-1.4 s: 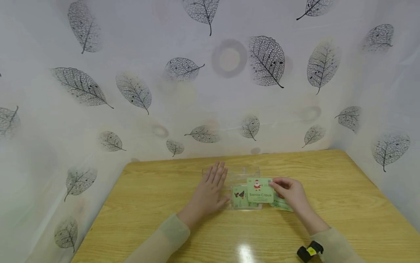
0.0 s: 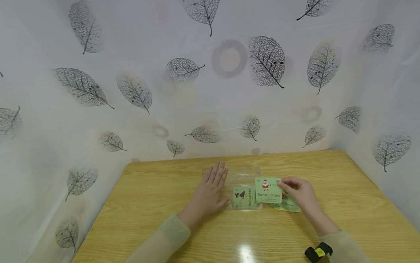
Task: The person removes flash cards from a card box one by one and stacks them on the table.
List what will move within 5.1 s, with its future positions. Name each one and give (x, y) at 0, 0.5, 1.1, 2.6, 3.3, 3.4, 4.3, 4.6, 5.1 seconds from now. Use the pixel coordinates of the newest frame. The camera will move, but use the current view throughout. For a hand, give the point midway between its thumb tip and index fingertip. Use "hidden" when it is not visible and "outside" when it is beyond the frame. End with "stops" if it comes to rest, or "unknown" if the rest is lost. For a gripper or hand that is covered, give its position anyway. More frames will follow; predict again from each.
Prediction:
green Santa Claus flash card: (268, 190) (270, 190) (274, 188) (281, 192) (283, 194) (282, 194) (284, 195) (284, 195) (284, 199)
right hand: (279, 182) (281, 182) (285, 181) (292, 184) stops

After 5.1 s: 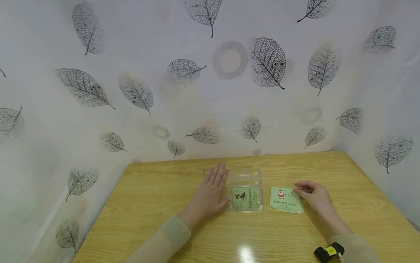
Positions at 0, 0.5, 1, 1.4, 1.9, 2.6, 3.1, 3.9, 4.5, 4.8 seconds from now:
right hand: (295, 187) (295, 186) (295, 185) (293, 185) (291, 184) (287, 184) (283, 184) (276, 186) (271, 189) (268, 191)

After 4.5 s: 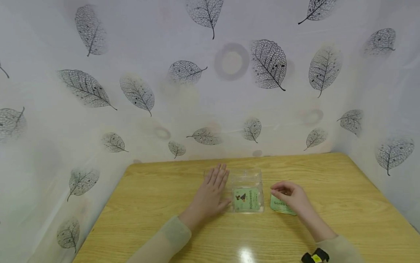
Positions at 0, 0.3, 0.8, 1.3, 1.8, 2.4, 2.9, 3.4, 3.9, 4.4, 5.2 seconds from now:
right hand: (271, 190) (269, 192) (266, 195) (262, 196) (261, 196) (260, 196) (258, 194) (258, 196) (259, 195) (260, 193) (261, 191)

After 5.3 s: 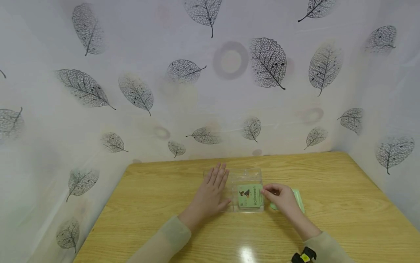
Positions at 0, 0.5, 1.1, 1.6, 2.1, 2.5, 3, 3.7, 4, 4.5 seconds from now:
green Halloween flash card: (250, 196) (251, 195) (253, 193) (257, 191) (260, 191) (264, 190) (269, 189) (274, 189) (276, 189) (279, 190)
right hand: (261, 190) (262, 190) (264, 187) (268, 186) (271, 185) (274, 183) (280, 182) (285, 182) (287, 182) (290, 183)

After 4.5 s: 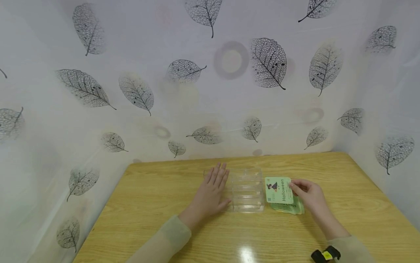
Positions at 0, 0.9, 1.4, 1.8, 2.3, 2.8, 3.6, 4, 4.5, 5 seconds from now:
green Halloween flash card: (279, 190) (283, 191) (286, 193) (286, 194) (287, 195) stops
right hand: (290, 183) (295, 184) (297, 185) stops

